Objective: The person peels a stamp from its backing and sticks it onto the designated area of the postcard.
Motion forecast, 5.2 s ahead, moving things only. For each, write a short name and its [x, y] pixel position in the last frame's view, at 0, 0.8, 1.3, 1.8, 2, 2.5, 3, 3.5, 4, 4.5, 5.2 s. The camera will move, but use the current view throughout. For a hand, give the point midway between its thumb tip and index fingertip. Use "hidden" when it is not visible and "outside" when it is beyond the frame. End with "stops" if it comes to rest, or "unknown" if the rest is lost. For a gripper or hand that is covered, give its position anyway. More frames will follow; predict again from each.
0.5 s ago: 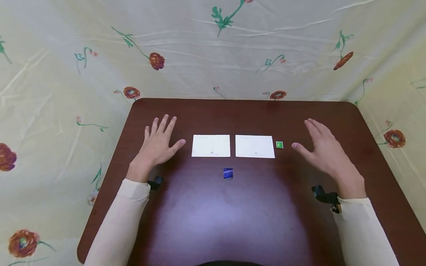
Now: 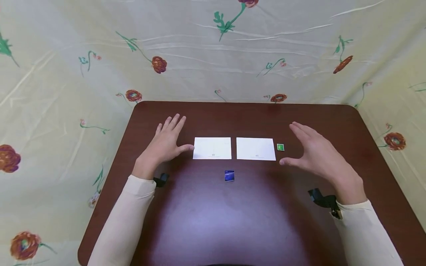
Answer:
blue stamp: [230, 176] [230, 176] [230, 176] [230, 176] [230, 176] [230, 176] [229, 177] [230, 177] [230, 175] [228, 166] [224, 161]
right hand: [279, 144] [257, 146] [247, 152] [237, 161] [233, 165] [228, 173] [224, 174] [225, 174] [229, 172] [227, 164] [224, 159]

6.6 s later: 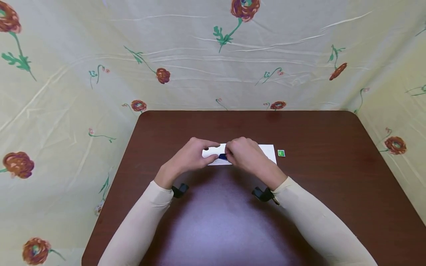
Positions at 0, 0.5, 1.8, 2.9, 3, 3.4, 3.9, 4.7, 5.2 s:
left hand: [212, 152] [213, 158] [208, 157] [210, 161] [209, 161] [209, 162] [209, 163] [208, 162] [206, 161]
right hand: [221, 155] [221, 155] [216, 160] [215, 160] [215, 160] [214, 161] [213, 162] [219, 158] [228, 155]

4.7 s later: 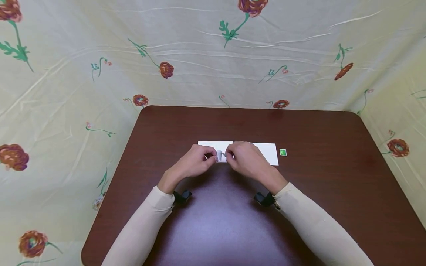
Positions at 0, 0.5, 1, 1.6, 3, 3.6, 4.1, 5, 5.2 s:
white stamp backing paper: [224, 154] [231, 153] [230, 163] [225, 177] stops
right hand: [222, 156] [230, 153] [231, 163] [225, 176] [221, 161] [217, 161] unknown

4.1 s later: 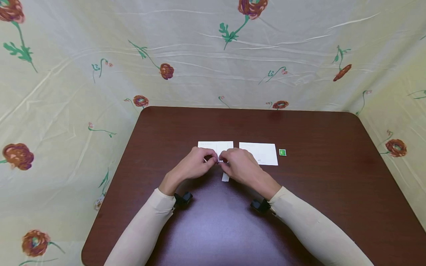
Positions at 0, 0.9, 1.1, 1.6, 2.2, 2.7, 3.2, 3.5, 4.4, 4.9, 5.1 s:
blue stamp: [218, 160] [220, 158] [222, 155] [225, 144] [228, 139] [229, 143] stops
left hand: [210, 161] [210, 156] [211, 153] [215, 143] [218, 139] [219, 142] stops

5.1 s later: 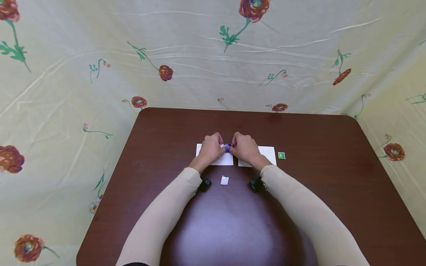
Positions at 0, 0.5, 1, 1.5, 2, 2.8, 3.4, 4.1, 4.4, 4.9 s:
left hand: [217, 146] [219, 147] [218, 148] [218, 148] [217, 148] [214, 138] [225, 136] unknown
right hand: [225, 147] [223, 147] [223, 148] [223, 149] [223, 149] [232, 140] [250, 134] [266, 137] [269, 141] [272, 146]

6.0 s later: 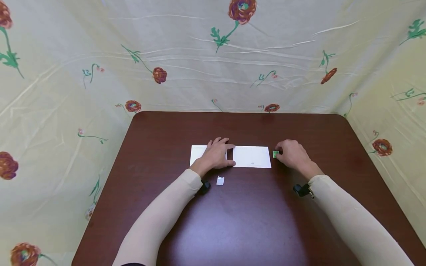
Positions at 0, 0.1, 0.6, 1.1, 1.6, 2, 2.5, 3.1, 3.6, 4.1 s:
green stamp: [276, 154] [275, 154] [275, 154] [273, 152] [266, 153] [260, 154] [251, 159] [244, 164] stops
right hand: [269, 153] [269, 154] [271, 153] [268, 151] [263, 152] [256, 154] [247, 158] [241, 164] stops

